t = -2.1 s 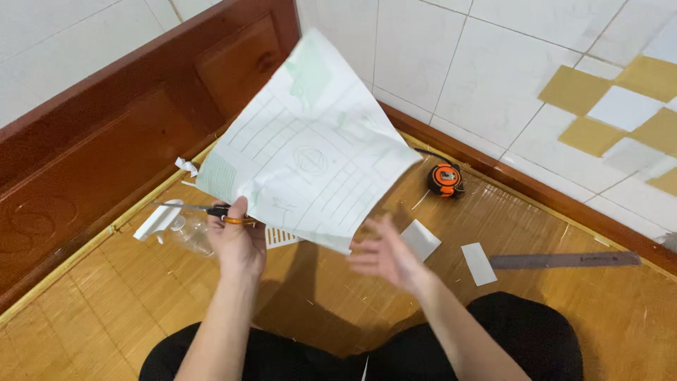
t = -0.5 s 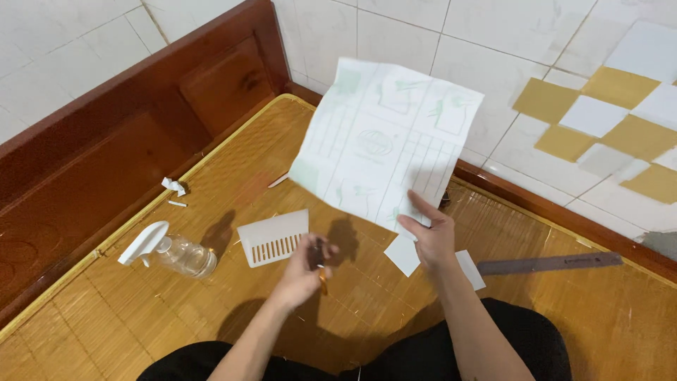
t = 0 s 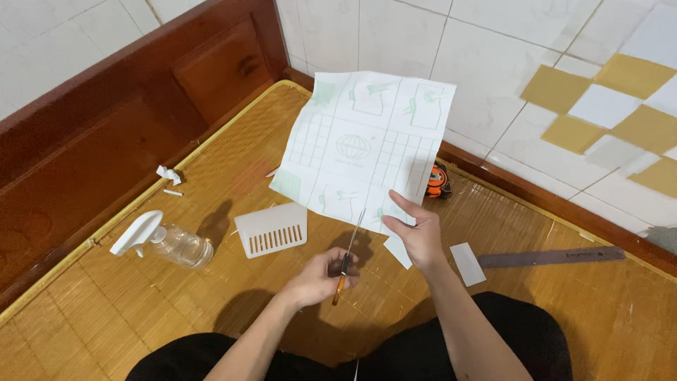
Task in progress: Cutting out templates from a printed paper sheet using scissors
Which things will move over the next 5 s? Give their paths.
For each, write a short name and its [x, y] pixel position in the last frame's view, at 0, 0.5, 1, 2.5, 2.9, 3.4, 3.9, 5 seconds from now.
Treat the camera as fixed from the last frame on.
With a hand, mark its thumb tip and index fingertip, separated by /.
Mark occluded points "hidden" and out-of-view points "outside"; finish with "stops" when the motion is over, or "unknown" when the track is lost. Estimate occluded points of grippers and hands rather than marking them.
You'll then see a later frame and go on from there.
orange-handled scissors: [347, 259] [348, 253] [347, 253] [348, 281] [349, 281] [349, 279] stops
large printed paper sheet: [362, 150] [359, 143] [360, 141] [337, 208] [338, 208] [336, 208] [333, 210] [331, 210]
left hand: [355, 287]/[355, 263] [358, 282]/[357, 259] [357, 278]/[356, 258] [362, 291]/[351, 284] [364, 290]/[352, 284] [365, 291]/[352, 284] [360, 285]/[350, 280] [364, 280]/[353, 278]
right hand: [382, 220]/[395, 191] [381, 223]/[393, 194] [380, 224]/[394, 194] [370, 252]/[383, 229] [370, 253]/[382, 231] [371, 253]/[382, 231] [370, 256]/[380, 232] [370, 259]/[380, 236]

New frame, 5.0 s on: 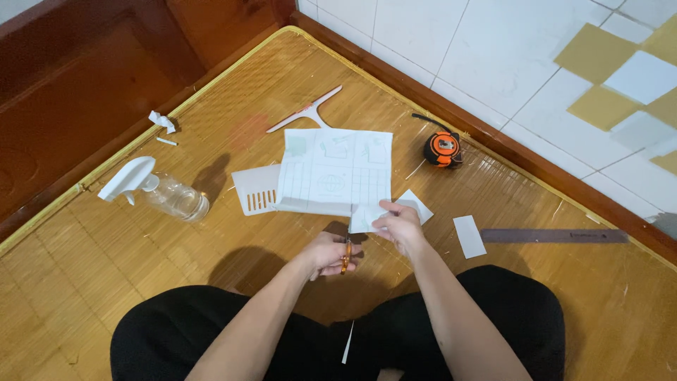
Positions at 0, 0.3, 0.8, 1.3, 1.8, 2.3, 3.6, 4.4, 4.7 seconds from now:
orange-handled scissors: [348, 240] [347, 237] [348, 237] [346, 236] [347, 236] [348, 224] [306, 182] [304, 180] [310, 203]
large printed paper sheet: [335, 174] [334, 175] [336, 175] [331, 176] [329, 177] [362, 146] [368, 169] [391, 149] [396, 142]
left hand: [365, 247]/[353, 244] [365, 244]/[351, 241] [367, 239]/[352, 241] [364, 234]/[346, 236] [365, 234]/[347, 236] [356, 232]/[346, 229] [333, 195]/[320, 182] [332, 195]/[320, 185] [333, 206]/[327, 207]
right hand: [372, 226]/[384, 203] [371, 227]/[383, 203] [374, 226]/[385, 202] [370, 228]/[381, 203] [371, 228]/[381, 203] [386, 191]/[400, 184] [389, 188]/[384, 190] [384, 197]/[380, 188] [389, 196]/[388, 183]

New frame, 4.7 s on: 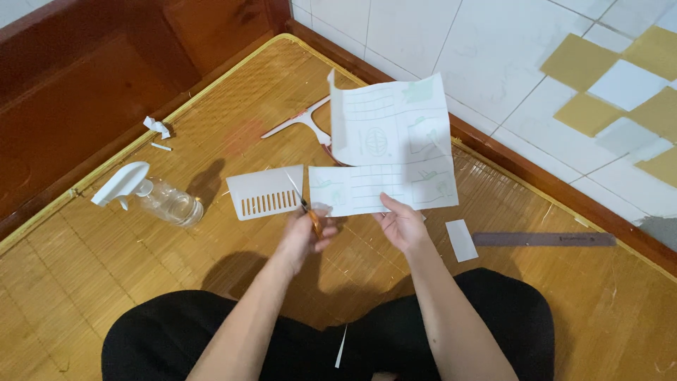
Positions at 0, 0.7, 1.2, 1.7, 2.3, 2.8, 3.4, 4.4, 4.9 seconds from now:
orange-handled scissors: [305, 205] [364, 252] [367, 249] [366, 245] [361, 233] [359, 233] [360, 233] [360, 230] [358, 227]
large printed paper sheet: [389, 146] [395, 155] [397, 151] [400, 150] [384, 154] [383, 154] [382, 154] [380, 153] [376, 154]
left hand: [327, 209]/[322, 209] [377, 276]/[372, 261] [380, 268]/[377, 259] [376, 263]/[375, 257] [378, 246]/[374, 242] [378, 245]/[374, 243] [380, 244]/[376, 242] [378, 238]/[376, 240] [376, 239]/[374, 239]
right hand: [383, 199]/[382, 186] [383, 198]/[388, 186] [383, 197]/[391, 184] [385, 193]/[386, 186] [375, 197]/[377, 189] [373, 197]/[377, 187] [374, 197]/[377, 189] [372, 196]/[369, 200] [368, 195]/[365, 201]

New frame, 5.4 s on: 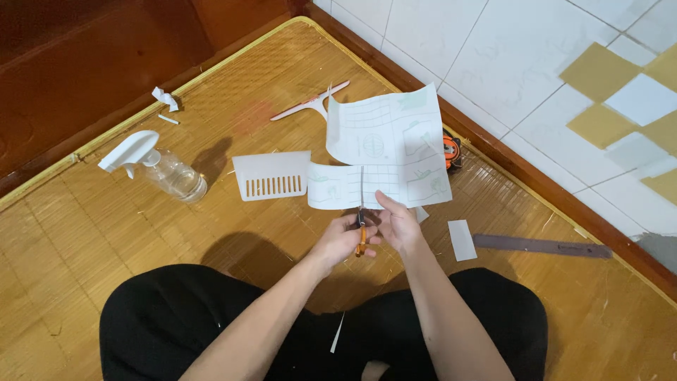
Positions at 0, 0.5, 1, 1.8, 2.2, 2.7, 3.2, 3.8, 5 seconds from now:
orange-handled scissors: [361, 215] [361, 215] [359, 215] [357, 215] [361, 216] [294, 187] [315, 196] [346, 196] [321, 177]
large printed paper sheet: [386, 148] [388, 148] [386, 150] [383, 149] [401, 153] [396, 158] stops
small printed paper cutout: hidden hidden hidden hidden [326, 207] [326, 207] [335, 210] [360, 197] [361, 201]
left hand: [379, 230]/[376, 229] [379, 227]/[375, 229] [378, 226]/[375, 227] [376, 223]/[374, 226] [380, 230]/[374, 230] [306, 206]/[286, 201] [317, 220]/[304, 201] [357, 220]/[353, 201] [345, 194]/[332, 178]
right hand: [376, 187]/[369, 199] [377, 193]/[370, 199] [375, 192]/[369, 197] [370, 191]/[366, 197] [382, 190]/[381, 194] [341, 221]/[353, 208] [333, 233]/[338, 212] [363, 204]/[349, 185] [367, 197]/[375, 182]

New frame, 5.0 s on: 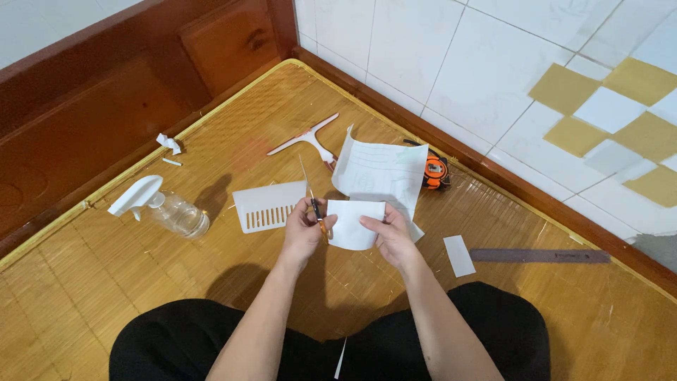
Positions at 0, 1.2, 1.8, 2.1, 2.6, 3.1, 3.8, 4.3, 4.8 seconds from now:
orange-handled scissors: [314, 203] [315, 204] [325, 211] [354, 231] [357, 238] [355, 234] [355, 233] [355, 234] [319, 233]
small printed paper cutout: [353, 223] [349, 213] [379, 193] [386, 190] [393, 188] [389, 190] [390, 190] [386, 191] [346, 196]
left hand: [337, 218]/[325, 204] [343, 219]/[329, 208] [346, 223]/[335, 214] [372, 246]/[364, 237] [372, 256]/[367, 244] [369, 251]/[362, 242] [370, 251]/[363, 241] [370, 249]/[362, 242] [335, 250]/[325, 245]
right hand: [359, 219]/[365, 204] [355, 229]/[347, 216] [371, 211]/[381, 196] [378, 204]/[391, 190] [379, 201]/[395, 188] [374, 203]/[390, 188] [374, 204]/[390, 189] [372, 205]/[387, 190] [335, 211]/[348, 196]

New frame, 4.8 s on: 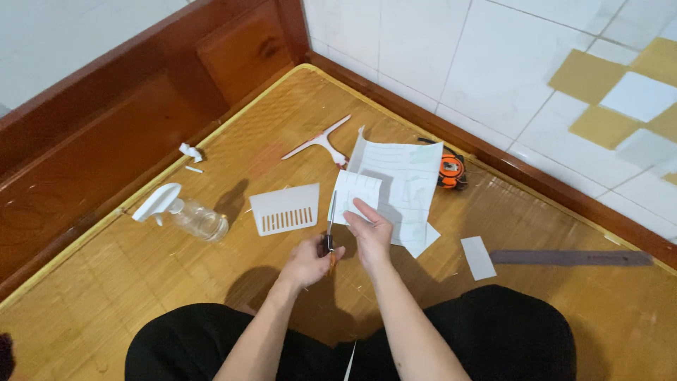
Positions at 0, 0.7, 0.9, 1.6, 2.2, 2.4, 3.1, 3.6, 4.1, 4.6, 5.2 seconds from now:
orange-handled scissors: [329, 235] [308, 245] [311, 243] [312, 240] [311, 238] [311, 239] [281, 225] [286, 225] [292, 223] [293, 219] [280, 220]
small printed paper cutout: [355, 198] [331, 210] [334, 209] [335, 213] [334, 216] [334, 217] [335, 218] [332, 231] [334, 235] [340, 234] [323, 238]
left hand: [345, 252]/[336, 247] [328, 267]/[318, 261] [328, 265]/[320, 261] [332, 258]/[322, 255] [330, 255]/[323, 250] [328, 253]/[322, 250] [307, 225]/[300, 227] [303, 221]/[307, 223] [319, 238]/[305, 226] [321, 235]/[307, 223] [313, 226]/[296, 215]
right hand: [345, 213]/[359, 198] [323, 227]/[333, 210] [325, 227]/[337, 209] [326, 231]/[337, 213] [324, 237]/[333, 218] [324, 237]/[333, 218] [328, 234]/[359, 203] [339, 229]/[338, 224] [379, 214]/[357, 208] [355, 224]/[362, 219] [335, 250]/[336, 239]

